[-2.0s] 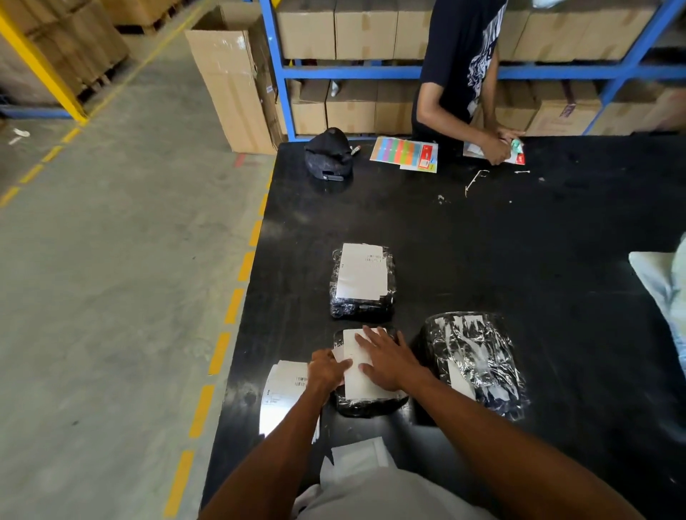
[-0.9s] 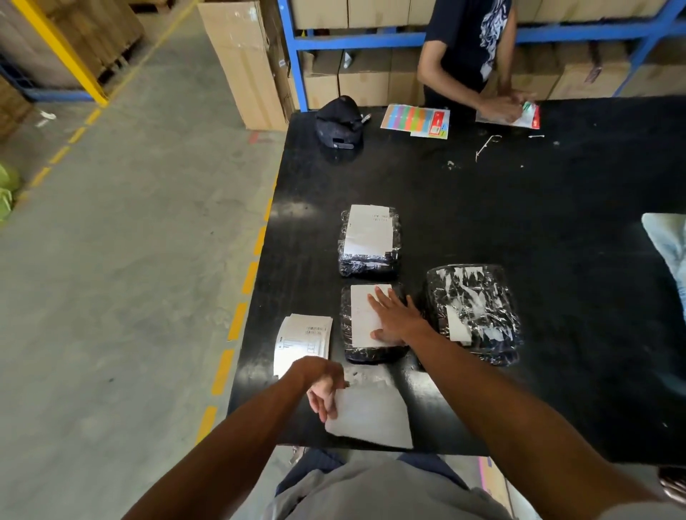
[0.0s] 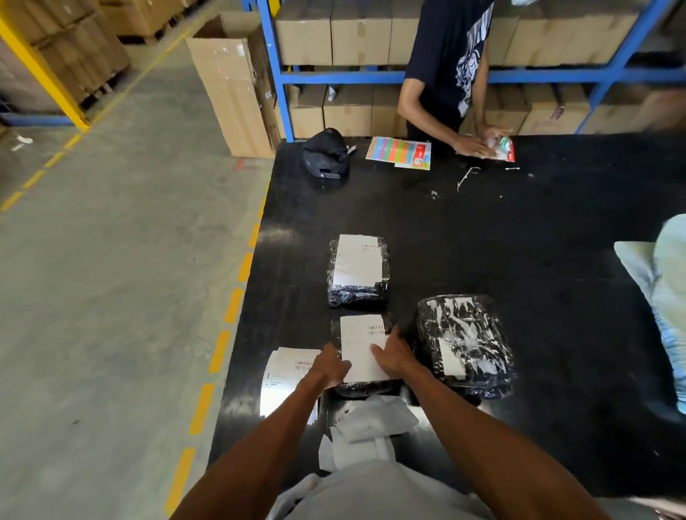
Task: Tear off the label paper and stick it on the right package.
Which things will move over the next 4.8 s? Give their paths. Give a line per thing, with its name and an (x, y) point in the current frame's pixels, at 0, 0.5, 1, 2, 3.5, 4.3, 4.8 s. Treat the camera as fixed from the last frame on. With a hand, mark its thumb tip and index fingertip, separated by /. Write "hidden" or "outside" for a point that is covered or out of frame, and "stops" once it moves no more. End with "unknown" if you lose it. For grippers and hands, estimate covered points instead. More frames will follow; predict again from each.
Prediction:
black plastic-wrapped package: (364, 354) (364, 332) (360, 246) stops
white shipping label: (289, 381) (289, 381) (289, 381) (289, 381) (310, 341) (415, 332) (433, 332)
left hand: (349, 366)/(345, 356) (339, 333)/(339, 335) (327, 247)/(336, 254) (318, 275)/(311, 250) (318, 325)/(305, 286) (425, 321)/(421, 299) (416, 301)/(397, 283)
right hand: (372, 345)/(401, 324) (375, 323)/(400, 300) (377, 244)/(390, 233) (364, 258)/(374, 234) (341, 333)/(350, 303) (461, 307)/(459, 313) (441, 300)/(440, 305)

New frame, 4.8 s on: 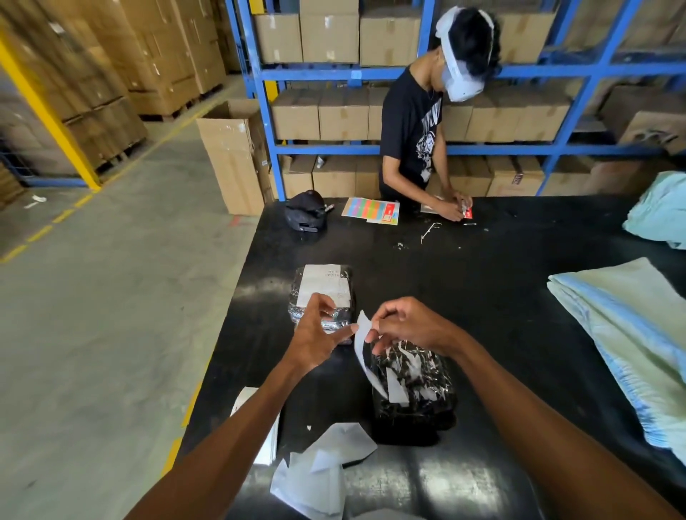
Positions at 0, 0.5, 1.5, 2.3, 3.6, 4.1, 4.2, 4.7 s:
white shipping label: (367, 354) (404, 362) (406, 314) (407, 365) stops
translucent label backing sheet: hidden hidden hidden (373, 344) (376, 349) (376, 354) (376, 355) (377, 361)
left hand: (356, 329)/(339, 313) (381, 320)/(382, 328) (416, 301)/(416, 311) (389, 358)/(386, 361) (392, 360)/(388, 371) (388, 349)/(390, 364) (384, 344)/(390, 362) (388, 362)/(396, 370)
right hand: (372, 325)/(375, 331) (385, 321)/(387, 329) (391, 347)/(389, 314) (419, 356)/(424, 366) (429, 353)/(433, 354) (417, 337)/(423, 336) (410, 341)/(409, 328) (405, 356)/(404, 332)

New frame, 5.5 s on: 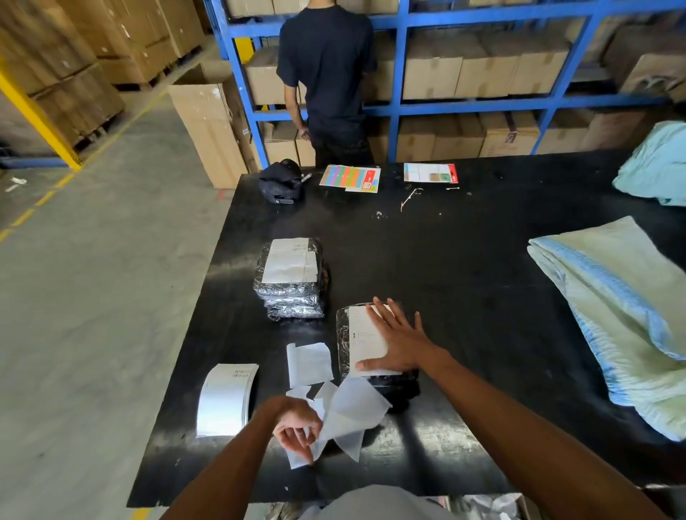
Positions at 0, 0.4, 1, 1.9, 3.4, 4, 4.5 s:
small black plastic-wrapped package: (375, 343) (375, 343) (372, 315) (361, 272) (357, 284) stops
white shipping label: (371, 340) (372, 340) (374, 319) (361, 280) stops
translucent label backing sheet: (352, 409) (305, 434) stops
left hand: (314, 435)/(312, 441) (316, 399)/(300, 407) (346, 315)/(349, 312) (350, 278)/(335, 275) (229, 407)/(226, 373) (219, 391)/(219, 379) (221, 404)/(213, 382)
right hand: (358, 366)/(370, 304) (365, 352)/(385, 304) (382, 318)/(405, 290) (363, 282)/(390, 266) (244, 405)/(249, 372) (239, 393)/(250, 372) (240, 397)/(251, 391)

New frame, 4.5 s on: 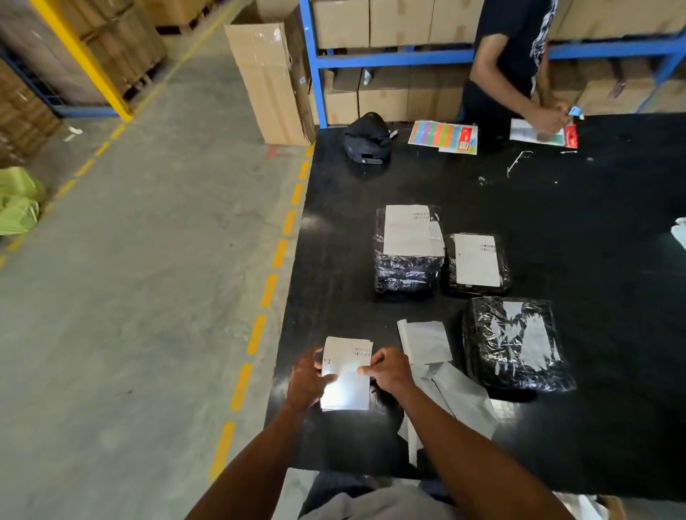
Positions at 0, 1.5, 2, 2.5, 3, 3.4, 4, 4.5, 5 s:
white shipping label: (346, 373) (415, 321) (445, 314) (495, 330) (497, 298) (495, 295) (528, 332) (525, 341) (521, 335)
translucent label backing sheet: hidden hidden hidden hidden hidden hidden (475, 305) (473, 320) (473, 315)
left hand: (340, 376)/(327, 353) (413, 317)/(414, 305) (428, 295)/(407, 280) (460, 288)/(463, 306) (461, 286)/(461, 298) (487, 283)/(485, 295) (509, 323)/(496, 310) (498, 332)/(493, 339) (498, 325)/(496, 326)
right hand: (359, 371)/(371, 366) (451, 301)/(449, 309) (458, 292)/(458, 300) (463, 294)/(465, 301) (495, 283)/(497, 283) (488, 328)/(484, 292) (525, 335)/(513, 322) (544, 337)/(551, 345) (543, 334)/(550, 348)

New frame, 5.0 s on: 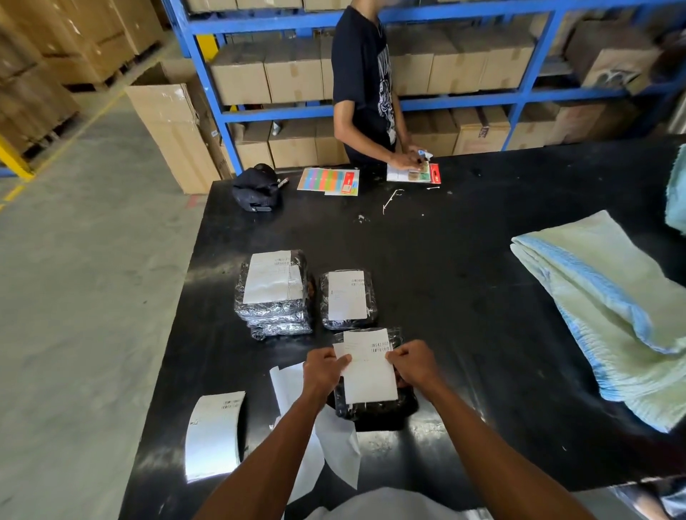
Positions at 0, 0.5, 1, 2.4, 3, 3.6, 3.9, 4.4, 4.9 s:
black plastic-wrapped package: (372, 372) (372, 372) (372, 372) (369, 370) (363, 331) (349, 287) stops
white shipping label: (369, 366) (368, 366) (368, 367) (369, 367) (362, 326) (348, 281) stops
translucent label backing sheet: (339, 351) (338, 352) (339, 353) (331, 426) stops
left hand: (349, 358)/(347, 360) (350, 359)/(341, 366) (353, 361)/(339, 366) (348, 375)/(342, 379) (331, 334)/(333, 328) (329, 286)/(318, 278) (327, 290)/(317, 280) (327, 307)/(317, 301) (204, 412)/(210, 378)
right hand: (390, 360)/(396, 373) (388, 354)/(393, 359) (351, 351)/(352, 330) (385, 372)/(405, 347) (377, 330)/(389, 308) (358, 289)/(370, 269) (356, 291)/(367, 269) (355, 296)/(377, 274) (243, 383)/(252, 355)

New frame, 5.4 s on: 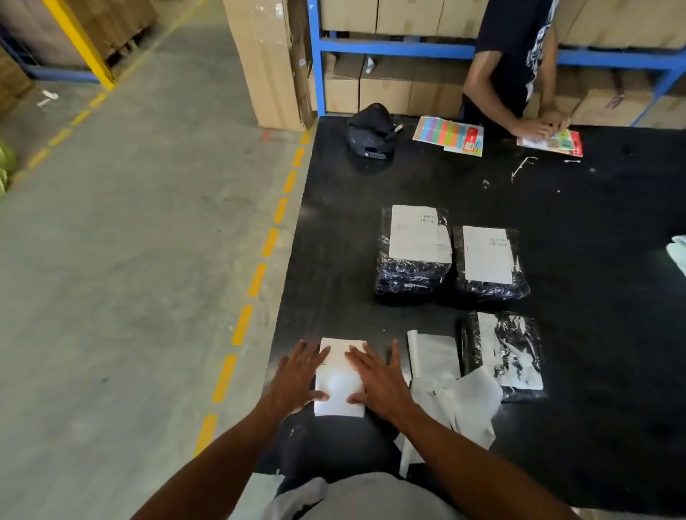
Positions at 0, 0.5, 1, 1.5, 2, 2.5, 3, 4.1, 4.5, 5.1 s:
white shipping label: (340, 377) (341, 359) (357, 347) (407, 339) (458, 345) (482, 347) (550, 356) (542, 317) (576, 335) (566, 334)
left hand: (332, 391)/(326, 345) (339, 357)/(333, 342) (353, 352)/(348, 321) (415, 332)/(414, 312) (473, 339)/(474, 316) (499, 344)/(493, 319) (556, 318)/(544, 335) (569, 307)/(575, 323) (581, 314)/(583, 329) (568, 308)/(566, 321)
right hand: (346, 400)/(348, 352) (350, 381)/(348, 358) (384, 336)/(388, 331) (456, 325)/(455, 330) (516, 328)/(514, 337) (541, 332)/(541, 341) (552, 322)/(551, 332) (566, 346)/(554, 321) (602, 310)/(583, 318) (574, 339)/(562, 318)

